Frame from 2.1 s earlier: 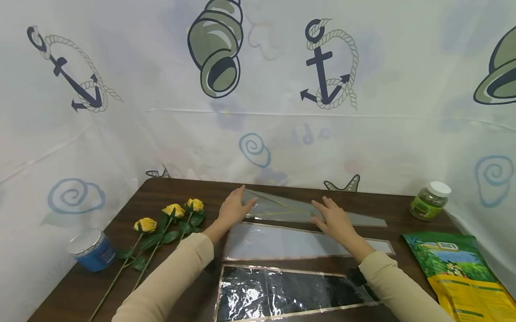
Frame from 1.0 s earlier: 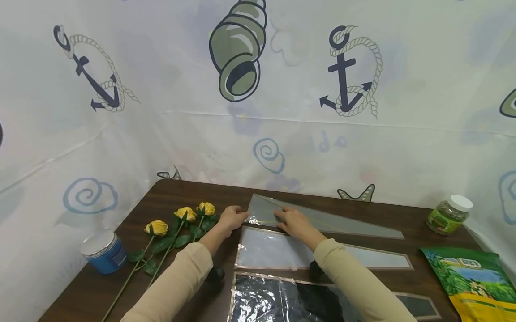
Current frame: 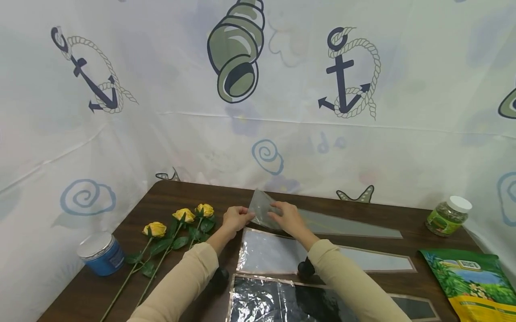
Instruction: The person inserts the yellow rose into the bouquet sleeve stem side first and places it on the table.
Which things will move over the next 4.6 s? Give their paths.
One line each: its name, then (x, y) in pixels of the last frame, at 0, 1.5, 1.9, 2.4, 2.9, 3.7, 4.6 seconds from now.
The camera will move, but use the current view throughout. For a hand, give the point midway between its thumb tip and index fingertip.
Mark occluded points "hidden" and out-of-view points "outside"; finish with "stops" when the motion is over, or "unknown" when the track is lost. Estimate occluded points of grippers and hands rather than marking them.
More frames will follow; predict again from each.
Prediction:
yellow rose: (198, 229) (198, 229) (198, 229) (198, 229) (208, 233) (207, 174) (221, 184)
left hand: (247, 214) (240, 214) (195, 239) (180, 255) (194, 249) (208, 181) (226, 190)

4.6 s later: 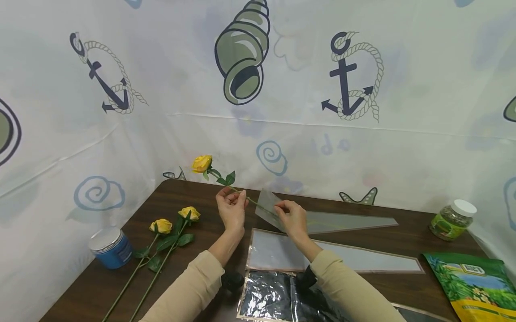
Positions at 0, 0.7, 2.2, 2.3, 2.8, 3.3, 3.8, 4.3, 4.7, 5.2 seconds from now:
yellow rose: (226, 183) (237, 192) (264, 202) (267, 203) (271, 208) (268, 211) (288, 210) (296, 216) stops
left hand: (231, 189) (244, 196) (234, 190) (236, 192) (247, 202) (259, 214) (260, 211) (259, 217) (253, 220) (239, 224)
right hand: (268, 207) (266, 201) (264, 199) (264, 199) (264, 197) (260, 200) (282, 206) (302, 218) stops

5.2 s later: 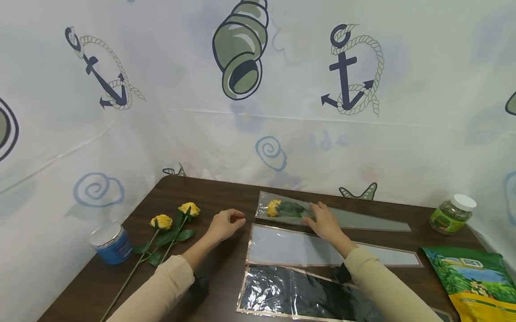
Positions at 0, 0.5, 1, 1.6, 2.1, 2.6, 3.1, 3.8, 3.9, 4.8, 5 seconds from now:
yellow rose: (175, 238) (175, 238) (175, 238) (175, 238) (175, 238) (175, 238) (175, 238) (175, 238) (175, 238) (185, 238) (194, 233)
white bouquet sleeve: (319, 250) (319, 250) (323, 249) (324, 256) (325, 255) (324, 253) (329, 264) stops
left hand: (238, 220) (229, 242) (235, 246) (246, 253) (254, 249) (246, 240) (235, 237) (160, 244) (160, 246) (178, 247) (186, 241)
right hand: (299, 212) (277, 231) (268, 248) (264, 253) (257, 235) (265, 232) stops

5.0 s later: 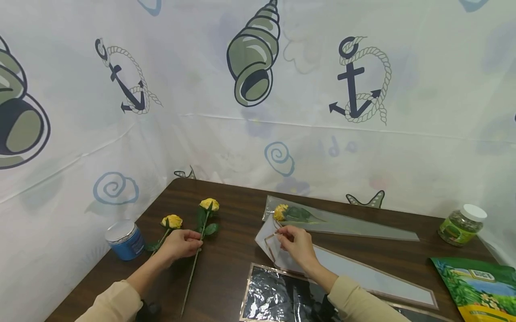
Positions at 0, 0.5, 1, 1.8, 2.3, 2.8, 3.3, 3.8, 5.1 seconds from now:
yellow rose: (202, 233) (215, 197) (215, 192) (235, 213) (240, 217) (249, 223) (254, 226) (254, 228) (269, 237)
left hand: (195, 240) (211, 201) (215, 194) (237, 215) (235, 214) (241, 217) (246, 223) (238, 218) (240, 215)
right hand: (270, 235) (270, 235) (269, 234) (262, 225) stops

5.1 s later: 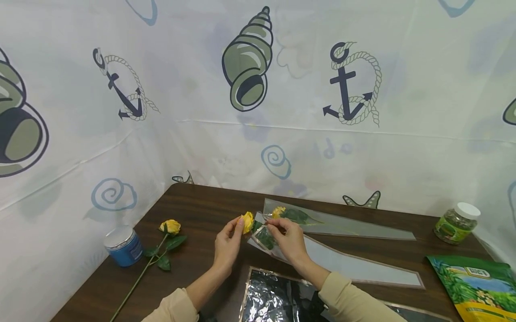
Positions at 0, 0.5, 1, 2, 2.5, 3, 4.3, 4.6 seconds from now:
yellow rose: (267, 239) (271, 243) (283, 247) (291, 244) stops
black bouquet sleeve: (314, 305) (314, 305) (314, 305) (314, 305) (314, 305) (314, 305) (341, 290) (343, 289)
left hand: (237, 218) (250, 230) (255, 239) (245, 253) (249, 256) (239, 259) (263, 283) (261, 275)
right hand: (260, 224) (260, 226) (277, 233) (306, 256) (310, 256) (302, 263) (266, 270) (271, 269)

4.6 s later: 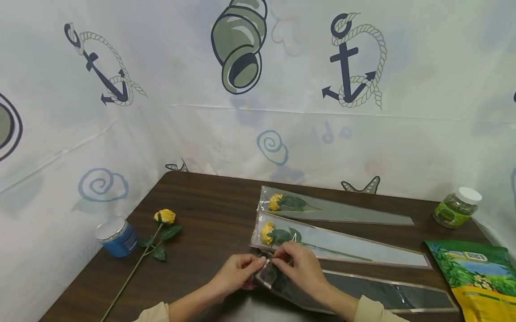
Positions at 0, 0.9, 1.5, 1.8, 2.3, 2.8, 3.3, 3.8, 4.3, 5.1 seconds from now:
yellow rose: (149, 246) (149, 246) (149, 246) (147, 249) (151, 249) (170, 246) (188, 210) (202, 218) (215, 226) (226, 233)
left hand: (258, 266) (204, 249) (136, 259) (133, 265) (136, 265) (157, 262) (191, 217) (209, 224) (223, 232) (221, 227)
right hand: (267, 260) (272, 256) (271, 256) (270, 255) (271, 255) (271, 256) (268, 256) (265, 256) (261, 254) (260, 251)

